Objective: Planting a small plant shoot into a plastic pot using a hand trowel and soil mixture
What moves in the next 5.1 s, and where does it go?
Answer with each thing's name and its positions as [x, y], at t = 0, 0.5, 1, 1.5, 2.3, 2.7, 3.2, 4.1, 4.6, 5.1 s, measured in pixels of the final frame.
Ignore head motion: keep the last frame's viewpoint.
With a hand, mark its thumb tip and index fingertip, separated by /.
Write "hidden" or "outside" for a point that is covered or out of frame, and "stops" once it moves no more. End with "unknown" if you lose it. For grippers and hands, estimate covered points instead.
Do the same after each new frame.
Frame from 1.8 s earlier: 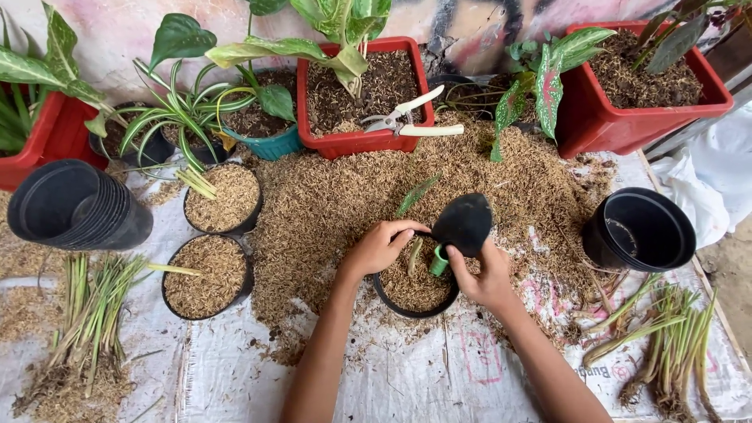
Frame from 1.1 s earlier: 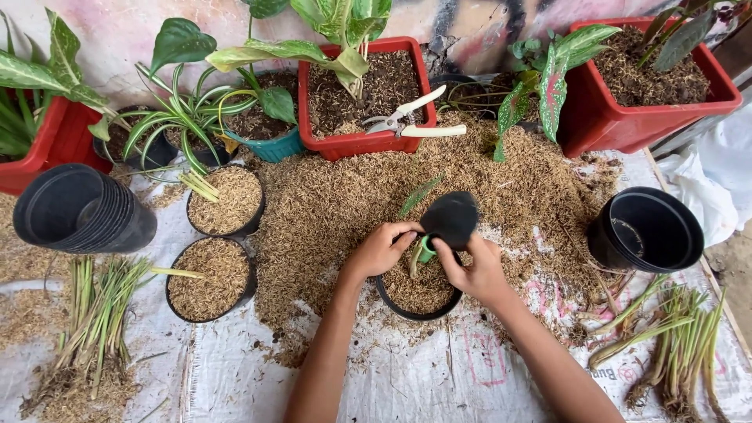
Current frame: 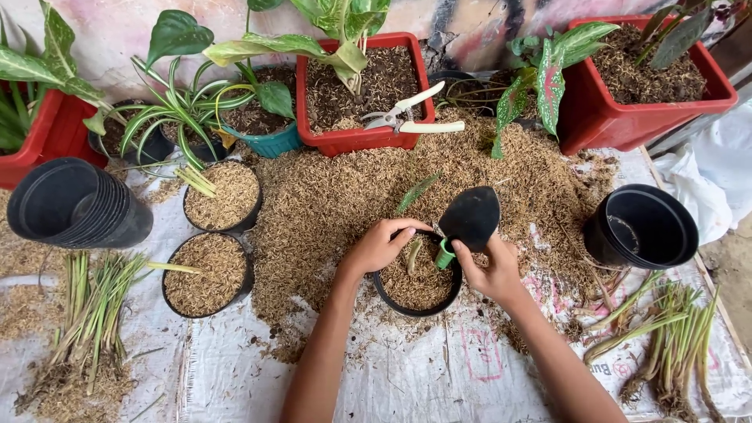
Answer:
black hand trowel with green handle: [463, 228] [441, 234] [450, 217] [456, 211] [464, 222] [457, 221] [451, 218] [443, 220] [442, 227] [426, 223]
black plastic pot with soil mix and plant shoot: [417, 275] [415, 277] [418, 277] [417, 276] [417, 274] [417, 279] [417, 280] [413, 288] stops
left hand: [409, 234]/[427, 231] [407, 235]/[421, 230] [409, 238]/[422, 232] [411, 237]/[425, 230] [398, 250]/[402, 238] [407, 242]/[420, 241] [388, 245]/[395, 247] [402, 245]/[408, 244] [393, 257]/[399, 249] [397, 253]/[404, 248]
right hand: [454, 240]/[462, 240] [433, 245]/[441, 250] [431, 231]/[437, 232] [440, 227]/[446, 223] [448, 236]/[453, 228] [447, 237]/[454, 225] [440, 234]/[448, 227] [429, 236]/[433, 227] [426, 248]/[430, 237] [419, 242]/[424, 230]

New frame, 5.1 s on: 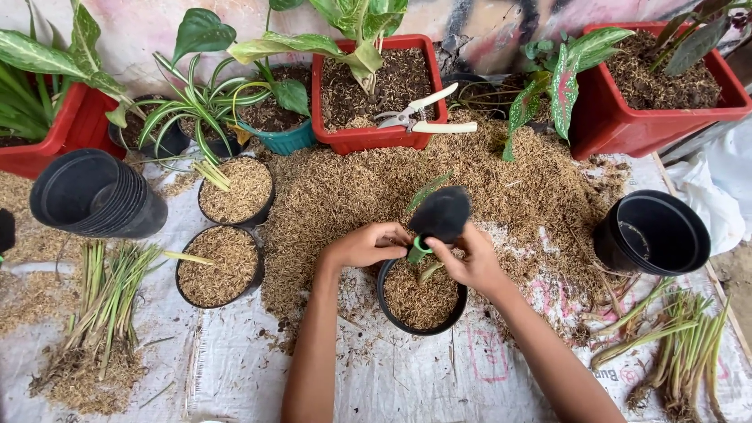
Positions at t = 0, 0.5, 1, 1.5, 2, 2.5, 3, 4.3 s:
black hand trowel with green handle: [436, 222] [426, 233] [405, 242] [499, 231] [489, 235] [469, 218] [476, 229] [473, 269]
right hand: [428, 240]/[434, 229] [419, 251]/[425, 240] [405, 262]/[403, 250] [501, 244]/[494, 231] [492, 248]/[483, 231] [463, 231]/[456, 212] [471, 235]/[465, 217] [494, 285]/[478, 270]

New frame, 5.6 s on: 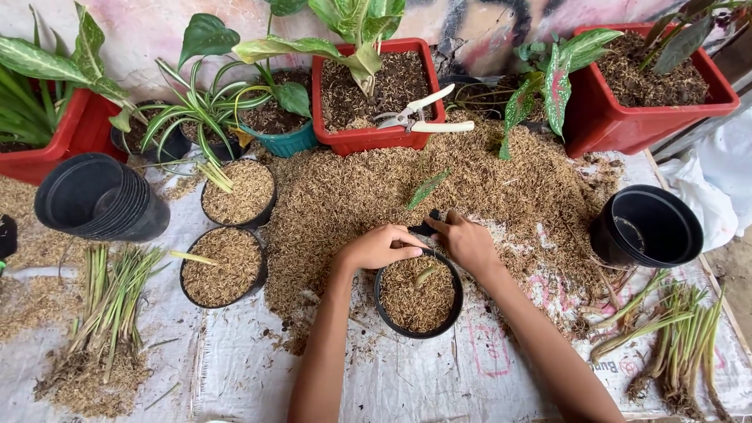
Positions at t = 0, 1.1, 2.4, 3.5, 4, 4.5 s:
black hand trowel with green handle: [435, 226] [474, 264] [464, 212] [482, 261] [461, 269] [448, 231]
left hand: [419, 252]/[423, 250] [409, 250]/[418, 247] [411, 248]/[416, 249] [411, 251]/[417, 248] [406, 245]/[408, 247] [428, 249]/[425, 249]
right hand: [431, 235]/[428, 222] [524, 288]/[481, 262] [462, 226]/[459, 211] [531, 281]/[487, 257] [500, 280]/[472, 267] [455, 247]/[448, 234]

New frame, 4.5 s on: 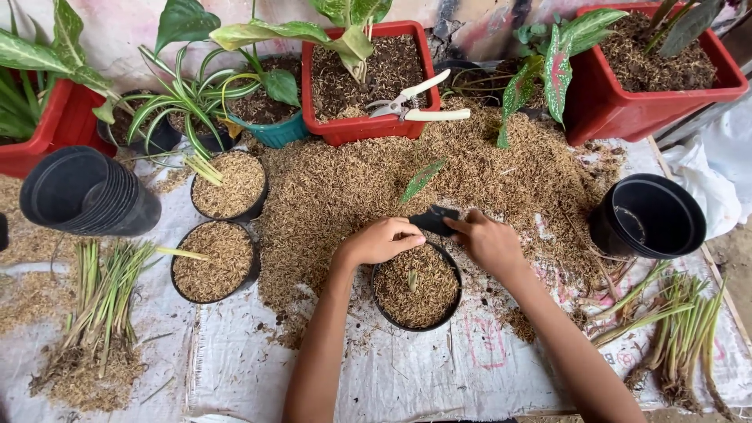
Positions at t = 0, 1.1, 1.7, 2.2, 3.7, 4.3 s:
black hand trowel with green handle: [445, 222] [468, 250] [467, 251] [484, 242] [481, 248] [481, 250]
left hand: [424, 241]/[422, 241] [397, 243]/[403, 242] [396, 243]/[400, 248] [403, 242]/[405, 244] [387, 255]/[391, 251] [407, 247]/[409, 243]
right hand: [452, 238]/[446, 225] [497, 263]/[478, 251] [491, 270]/[474, 257] [505, 264]/[496, 253] [519, 263]/[494, 249] [500, 272]/[494, 259]

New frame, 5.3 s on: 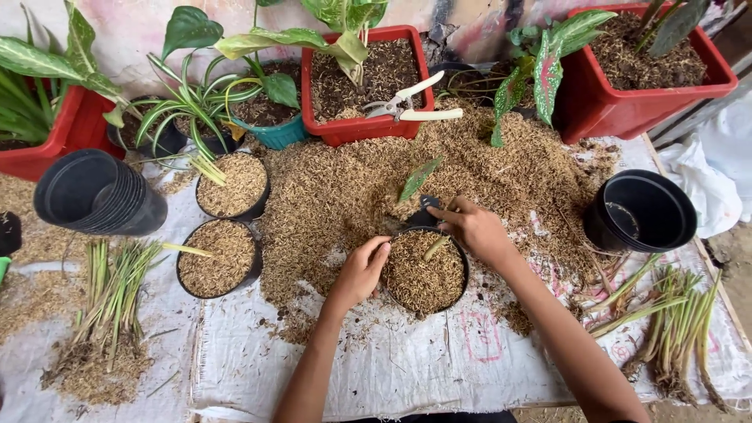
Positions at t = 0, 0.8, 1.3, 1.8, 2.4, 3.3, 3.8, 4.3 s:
black hand trowel with green handle: [428, 211] [465, 252] [453, 251] [480, 265] [468, 235] [485, 242] stops
black plastic pot with soil mix and plant shoot: [423, 271] [424, 273] [424, 273] [423, 274] [421, 272] [382, 295] [230, 347] [216, 349]
left hand: [383, 248]/[385, 244] [379, 254]/[382, 251] [402, 263]/[386, 233] [437, 282]/[420, 234] [370, 251]/[391, 225] [328, 320]/[333, 287] [165, 381]/[184, 343] [148, 378]/[172, 347]
right hand: [441, 226]/[433, 215] [491, 276]/[481, 260] [470, 269]/[466, 257] [503, 294]/[496, 264] [476, 247]/[471, 233] [434, 291]/[409, 276] [281, 332]/[275, 313] [266, 337]/[261, 317]

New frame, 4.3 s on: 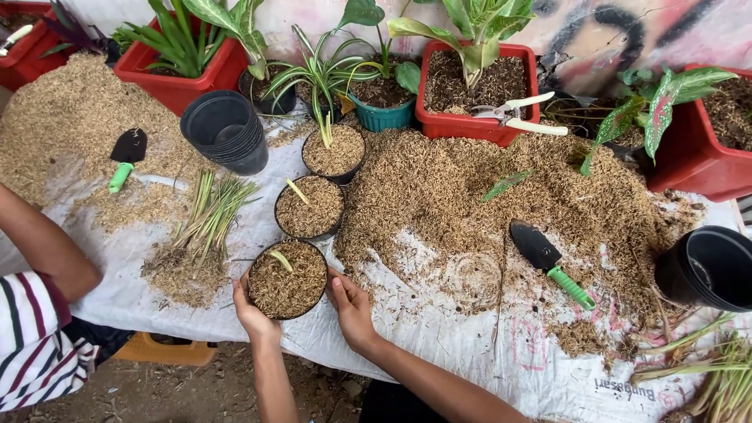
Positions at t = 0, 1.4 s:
black plastic pot with soil mix and plant shoot: [288, 280] [306, 275]
left hand: [235, 283]/[255, 267] [521, 269]/[525, 262]
right hand: [333, 281]/[329, 266] [512, 277]/[513, 270]

